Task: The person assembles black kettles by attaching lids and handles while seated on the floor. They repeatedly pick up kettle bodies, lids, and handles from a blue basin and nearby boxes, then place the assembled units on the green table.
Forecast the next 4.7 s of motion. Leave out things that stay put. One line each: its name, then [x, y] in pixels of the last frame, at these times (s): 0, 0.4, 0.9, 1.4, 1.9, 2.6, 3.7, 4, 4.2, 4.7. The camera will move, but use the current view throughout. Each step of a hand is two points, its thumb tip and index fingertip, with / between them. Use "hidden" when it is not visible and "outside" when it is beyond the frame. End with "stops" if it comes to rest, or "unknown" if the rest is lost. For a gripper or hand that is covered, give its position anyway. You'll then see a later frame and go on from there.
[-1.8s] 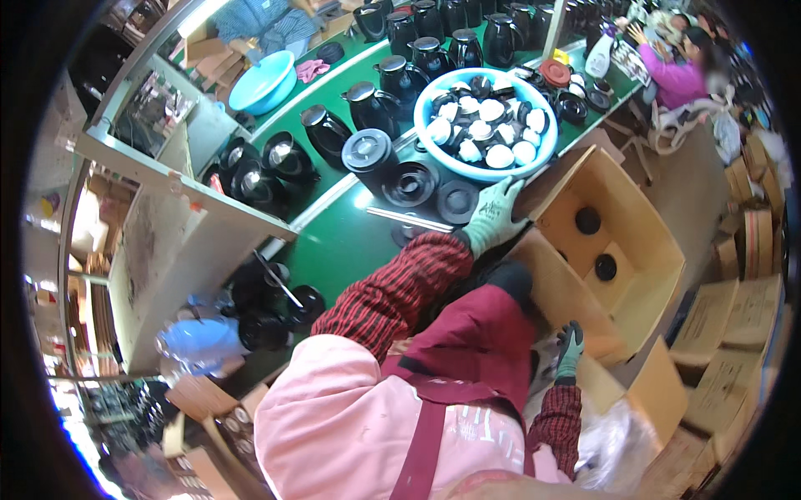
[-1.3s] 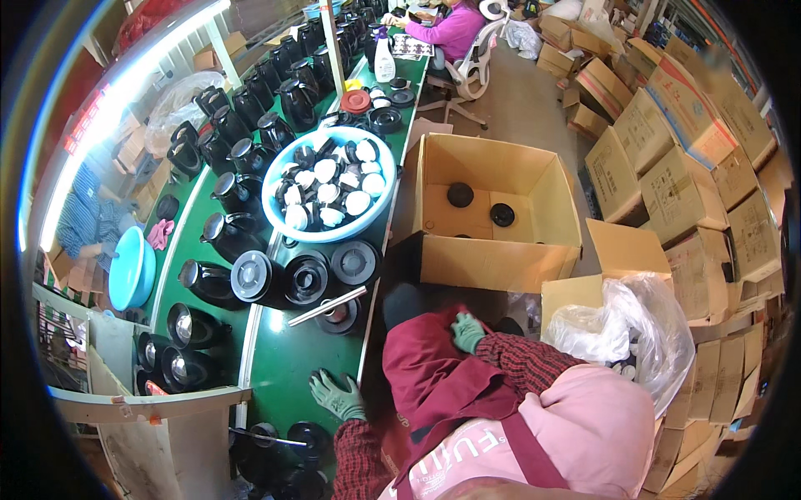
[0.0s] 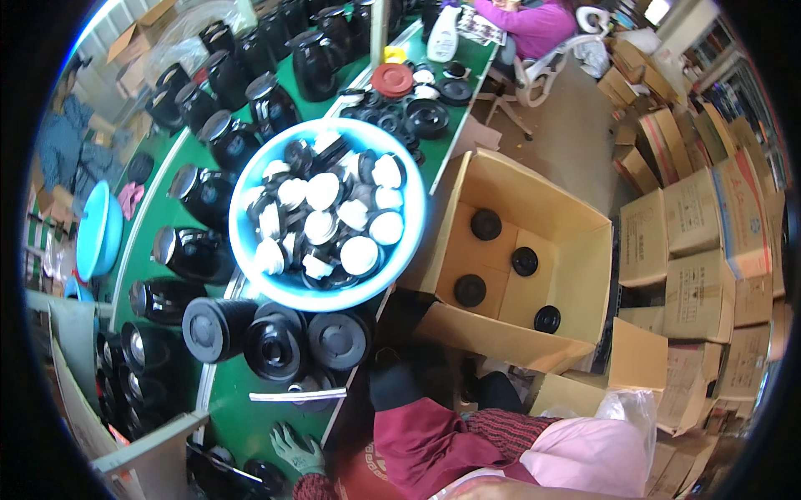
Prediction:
black kettle body: [151, 346] [151, 346] [151, 346] [151, 346] [151, 346] [167, 385] [335, 486] outside outside [304, 475]
left hand: [308, 438]/[282, 423] [320, 432]/[292, 419] [316, 418]/[296, 408] [320, 424]/[300, 414] [244, 404]/[216, 395] [176, 382]/[165, 374] [310, 489]/[293, 460] outside/[311, 471] outside/[314, 477] [315, 484]/[306, 461]
right hand: [421, 401]/[426, 391] [436, 390]/[439, 380] [513, 303]/[522, 299] [434, 423]/[427, 399] [444, 391]/[438, 383] unknown

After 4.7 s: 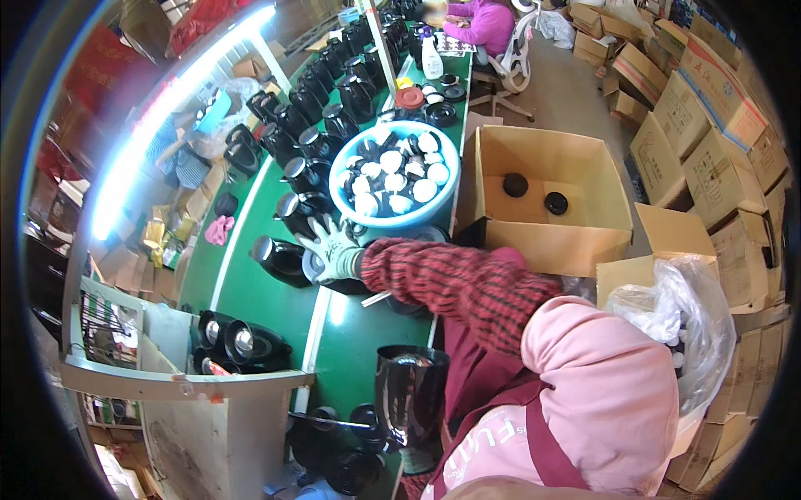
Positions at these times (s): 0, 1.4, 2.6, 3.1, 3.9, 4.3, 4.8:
black kettle body: [411, 394] [443, 351] [485, 355] [482, 341] [477, 344] [478, 350] [479, 351]
round black kettle base: [318, 264] [481, 305] [526, 306] [528, 294] [524, 294] [522, 303] [531, 304]
left hand: [422, 398]/[411, 380] [429, 395]/[425, 388] [453, 385]/[436, 353] [456, 359]/[439, 337] [463, 364]/[440, 338] [451, 366]/[435, 342] [445, 373]/[437, 351]
right hand: [323, 281]/[306, 237] [494, 339]/[470, 285] [514, 299]/[484, 307] [532, 315]/[503, 273] [531, 314]/[495, 278] [529, 305]/[491, 278] [531, 321]/[499, 275]

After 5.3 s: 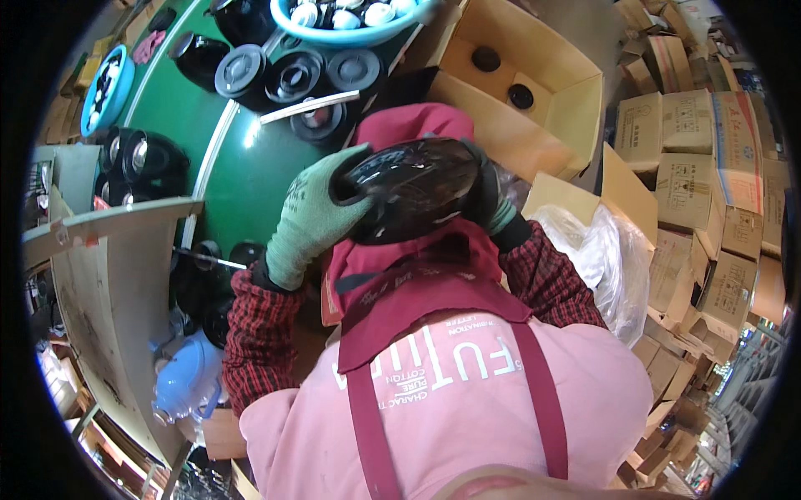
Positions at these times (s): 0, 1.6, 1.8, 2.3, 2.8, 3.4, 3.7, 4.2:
round black kettle base: [477, 181] [411, 165] [411, 164] [413, 170] [412, 178] [406, 183] [400, 192] [407, 188]
metal T-handle wrench: [312, 107] [331, 103] [400, 111] [425, 147] [425, 158] [396, 168] [376, 171] [406, 171]
left hand: [367, 197]/[363, 147] [315, 135]/[314, 101] [364, 143]/[376, 108] [397, 166]/[412, 130] [402, 147]/[414, 139] [383, 122]/[373, 109] [385, 183]/[373, 167] [384, 186]/[396, 163]
right hand: [454, 176]/[443, 143] [412, 151]/[404, 124] [477, 91]/[447, 74] [468, 112]/[437, 131] [438, 155]/[424, 172] [396, 119]/[402, 95] [364, 143]/[369, 137] [414, 194]/[431, 180]

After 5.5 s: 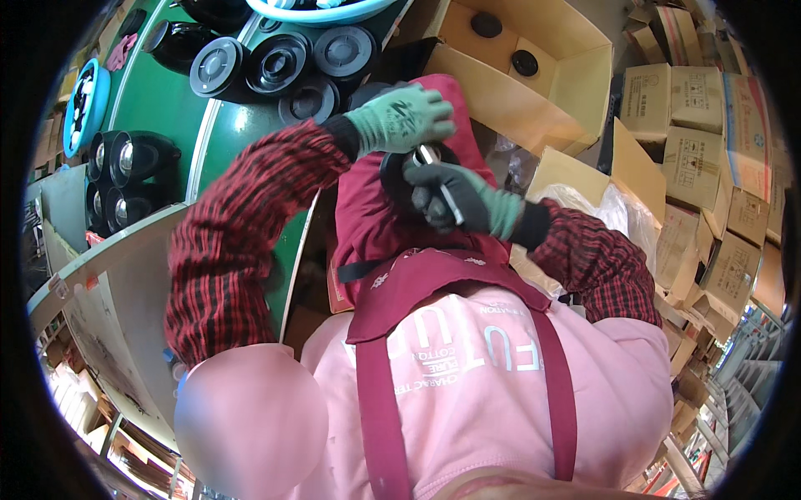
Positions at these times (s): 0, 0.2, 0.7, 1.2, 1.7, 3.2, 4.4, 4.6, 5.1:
black kettle body: [413, 192] [413, 192] [420, 212] [258, 167] [255, 190] [263, 177] [261, 193] stops
round black kettle base: [412, 176] [419, 174] [447, 214] hidden hidden hidden hidden hidden hidden
metal T-handle wrench: [432, 169] [448, 149] [291, 84] [278, 86] stops
black and white kettle lid: hidden hidden hidden hidden hidden [335, 125] [204, 185] [205, 186] [228, 211]
left hand: [422, 141]/[452, 124] [362, 130]/[347, 90] [423, 245]/[416, 194] [290, 190]/[268, 170] [235, 192]/[227, 180] [269, 173]/[260, 154] [293, 191]/[250, 168] stops
right hand: [413, 175]/[420, 201] [445, 166]/[451, 189] [291, 99]/[313, 95] [288, 152]/[277, 114] [282, 52]/[279, 24] [365, 115]/[360, 99] [239, 192]/[197, 155] [235, 193]/[187, 161] [273, 189]/[228, 202]

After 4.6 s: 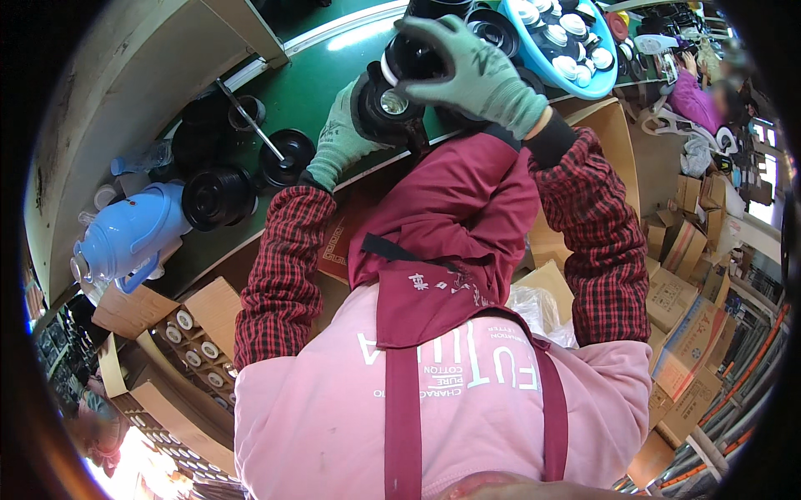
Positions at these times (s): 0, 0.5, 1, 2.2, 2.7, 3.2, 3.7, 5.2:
black kettle body: [388, 111] [383, 114] [378, 114] outside outside outside outside outside
black kettle body: outside outside outside outside outside [324, 9] [398, 89] [383, 178]
black and white kettle lid: [412, 60] [385, 97] [380, 101] outside outside outside outside outside
left hand: [403, 137]/[387, 83] [393, 138]/[378, 88] [395, 139]/[381, 87] [363, 12]/outside outside [310, 43]/[304, 29] [364, 134]/[383, 104] [370, 201]/[370, 173]
right hand: [401, 92]/[398, 24] [402, 121]/[362, 88] [393, 92]/[397, 65] [580, 436]/[547, 341] [368, 5]/outside outside [402, 144]/[386, 107] [404, 0]/outside

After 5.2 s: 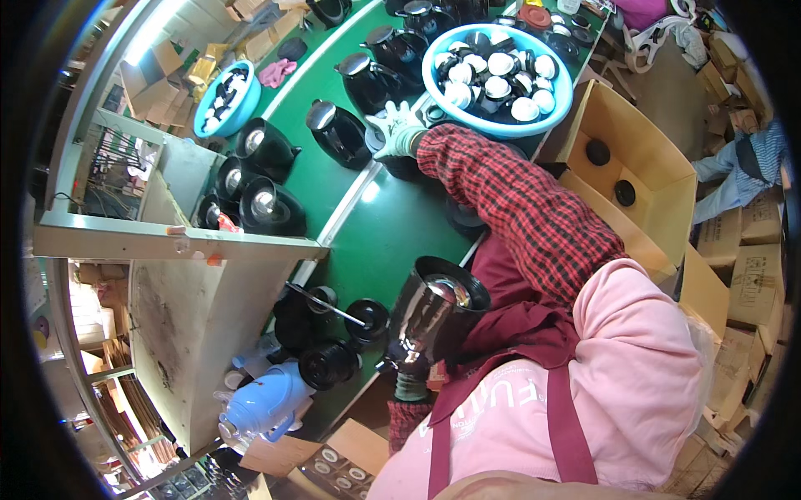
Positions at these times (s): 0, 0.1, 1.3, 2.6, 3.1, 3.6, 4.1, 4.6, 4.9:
black kettle body: [432, 312] [429, 303] [506, 308] [529, 298] [527, 296] [551, 313] [553, 321] [544, 295] [545, 287]
round black kettle base: [387, 135] [386, 115] [545, 275] [574, 254] [567, 250] [556, 257] [546, 263] [538, 268] [537, 262]
metal T-handle wrench: [473, 184] [473, 184] [473, 184] [473, 184] [473, 184] [473, 184] [473, 184] [473, 184] [491, 172]
left hand: [436, 329]/[429, 306] [432, 328]/[424, 305] [460, 308]/[448, 274] [476, 309]/[465, 267] [475, 317]/[461, 278] [531, 341]/[544, 275] [549, 358]/[558, 327] [536, 313]/[542, 267] [518, 307]/[540, 265]
right hand: [374, 154]/[368, 111] [374, 145]/[375, 95] [549, 267]/[526, 249] [582, 253]/[560, 226] [584, 255]/[564, 225] [562, 301]/[546, 267] [559, 306]/[554, 265] [499, 207]/[507, 184] [506, 188]/[501, 171]

